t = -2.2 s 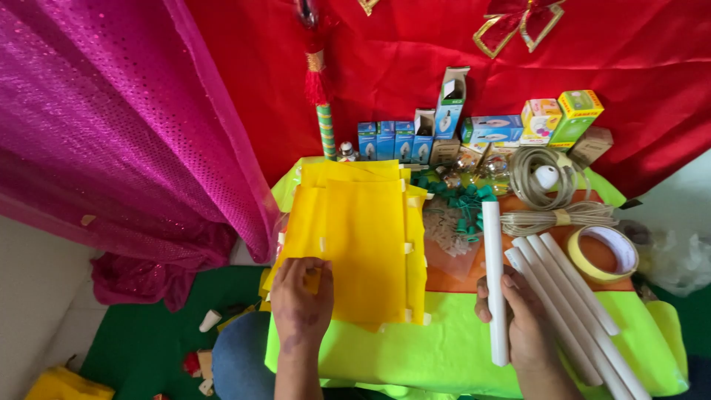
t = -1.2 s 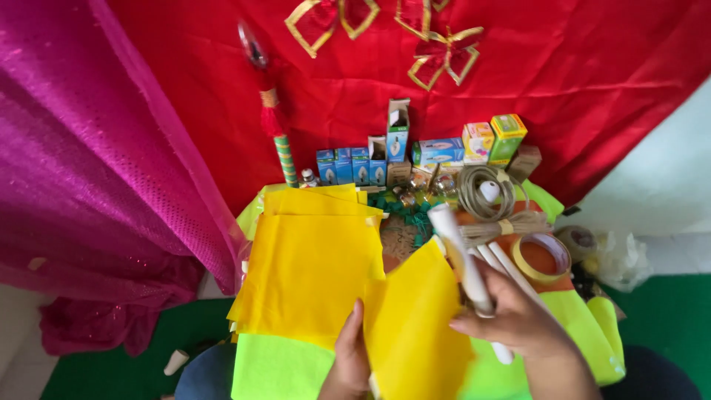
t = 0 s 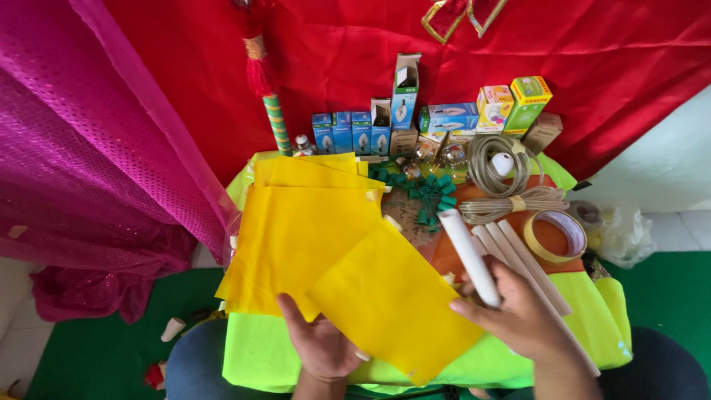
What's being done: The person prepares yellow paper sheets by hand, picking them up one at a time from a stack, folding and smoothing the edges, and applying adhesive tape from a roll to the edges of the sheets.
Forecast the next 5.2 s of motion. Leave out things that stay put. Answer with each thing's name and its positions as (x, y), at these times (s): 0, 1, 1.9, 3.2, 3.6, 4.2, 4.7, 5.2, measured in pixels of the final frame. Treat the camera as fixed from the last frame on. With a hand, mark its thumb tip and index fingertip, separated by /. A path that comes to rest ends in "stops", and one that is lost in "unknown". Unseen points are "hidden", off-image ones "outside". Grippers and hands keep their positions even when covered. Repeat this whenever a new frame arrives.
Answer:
small yellow sheet: (394, 300) (416, 347) (411, 350) (419, 350) stops
white plastic tube: (475, 269) (468, 275) (413, 313) stops
left hand: (281, 302)/(350, 268) (368, 312)/(380, 304) (370, 321)/(372, 301) stops
right hand: (454, 305)/(459, 284) (461, 285)/(453, 258) (428, 320)/(422, 305) (428, 329)/(427, 279) (429, 325)/(430, 304) (423, 323)/(420, 303) (427, 318)/(419, 298) (424, 317)/(424, 311)

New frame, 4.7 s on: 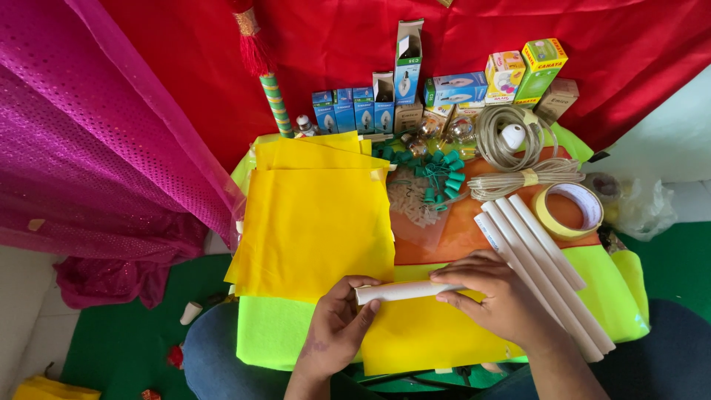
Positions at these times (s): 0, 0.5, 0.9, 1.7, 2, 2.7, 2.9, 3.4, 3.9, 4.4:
small yellow sheet: (433, 330) (432, 329) (429, 327) (424, 327) (420, 328) (394, 298) (417, 294) (432, 297) (415, 305) (413, 320)
white plastic tube: (428, 289) (427, 289) (425, 285) (484, 255) (485, 253) (476, 261) stops
left hand: (378, 303)/(378, 286) (378, 302)/(379, 285) (378, 304)/(370, 276) (376, 294)/(378, 288) (371, 296)/(373, 288) (377, 248)/(383, 243) (310, 313)/(376, 279) (406, 282)/(419, 232) (425, 293)/(412, 249) (421, 267)/(425, 260)
right hand: (439, 297)/(430, 278) (436, 297)/(436, 291) (437, 299)/(428, 271) (487, 274)/(496, 263) (481, 264)/(497, 259) (449, 265)/(439, 244) (474, 267)/(465, 263) (444, 349)/(453, 361) (455, 269)/(455, 240) (447, 272)/(440, 249)

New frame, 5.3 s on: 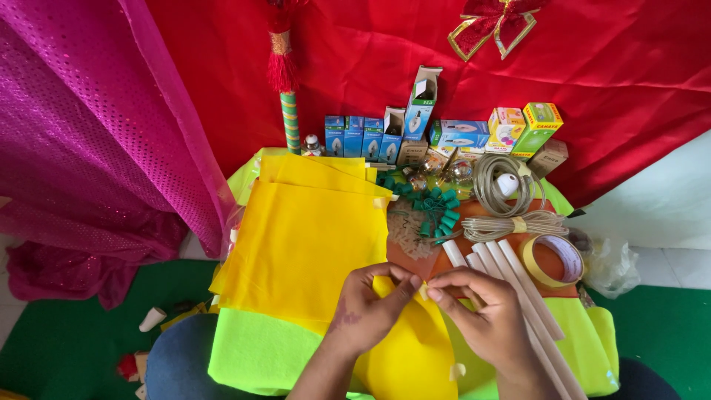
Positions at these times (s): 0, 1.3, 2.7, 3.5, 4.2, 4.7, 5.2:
small yellow sheet: (411, 344) (405, 342) (407, 342) (407, 331) (408, 329) (404, 322) (410, 297)
left hand: (418, 277)/(417, 290) (412, 268)/(408, 282) (411, 268)/(417, 268) (396, 261)/(401, 258) (377, 252)/(381, 251) (372, 249)/(376, 246) (368, 263)/(356, 234)
right hand: (431, 294)/(428, 287) (425, 285)/(425, 282) (453, 272)/(437, 258) (470, 273)/(455, 273) (490, 330)/(490, 332) (466, 393)/(476, 376) (460, 294)/(457, 285)

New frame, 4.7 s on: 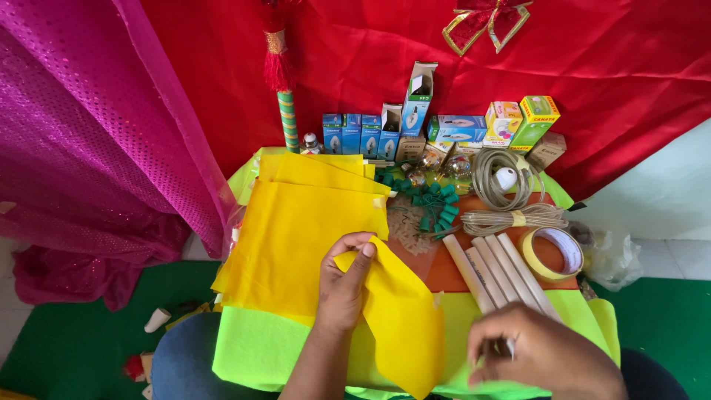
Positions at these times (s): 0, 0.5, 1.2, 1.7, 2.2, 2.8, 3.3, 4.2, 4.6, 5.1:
small yellow sheet: (402, 317) (407, 292) (399, 302) (409, 311) (422, 323) (425, 331) (429, 337) (417, 330) stops
left hand: (369, 245)/(373, 242) (365, 259)/(353, 230) (350, 242)/(337, 219) (366, 263)/(350, 234) (413, 289)/(418, 287) (414, 286)/(417, 288) (411, 291)/(411, 293) (416, 288)/(411, 282) stops
right hand: (465, 385)/(474, 369) (457, 288)/(454, 279) (460, 270)/(470, 269) (443, 281)/(439, 269) (432, 287)/(430, 279) (429, 296)/(425, 290) (453, 278)/(444, 270) (454, 325)/(450, 316) outside (430, 301)/(429, 283)

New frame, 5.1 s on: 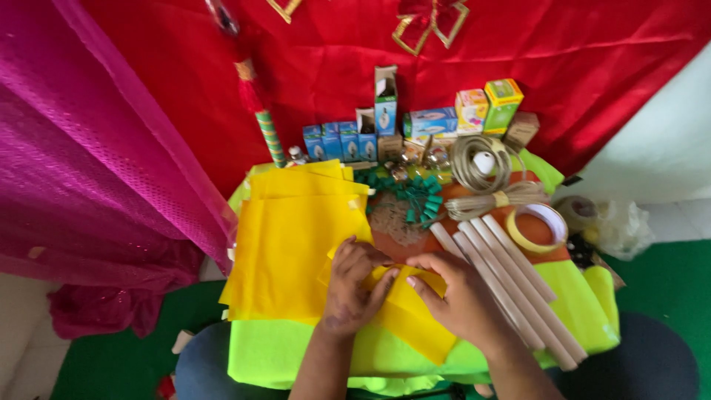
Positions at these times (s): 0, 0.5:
left hand: (398, 269)/(390, 264) (396, 264)/(394, 250)

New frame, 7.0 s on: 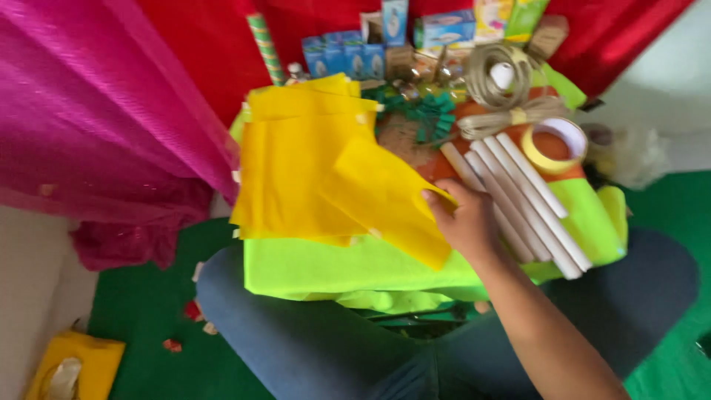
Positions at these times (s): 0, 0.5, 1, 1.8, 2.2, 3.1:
small yellow sheet: (387, 202) (386, 206) (373, 199) (381, 209) (387, 214) (393, 221)
right hand: (427, 193)/(434, 186) (431, 207)/(430, 179) (415, 209)/(434, 176) (425, 205)/(418, 181) (438, 193)/(432, 181) (431, 208)/(428, 196)

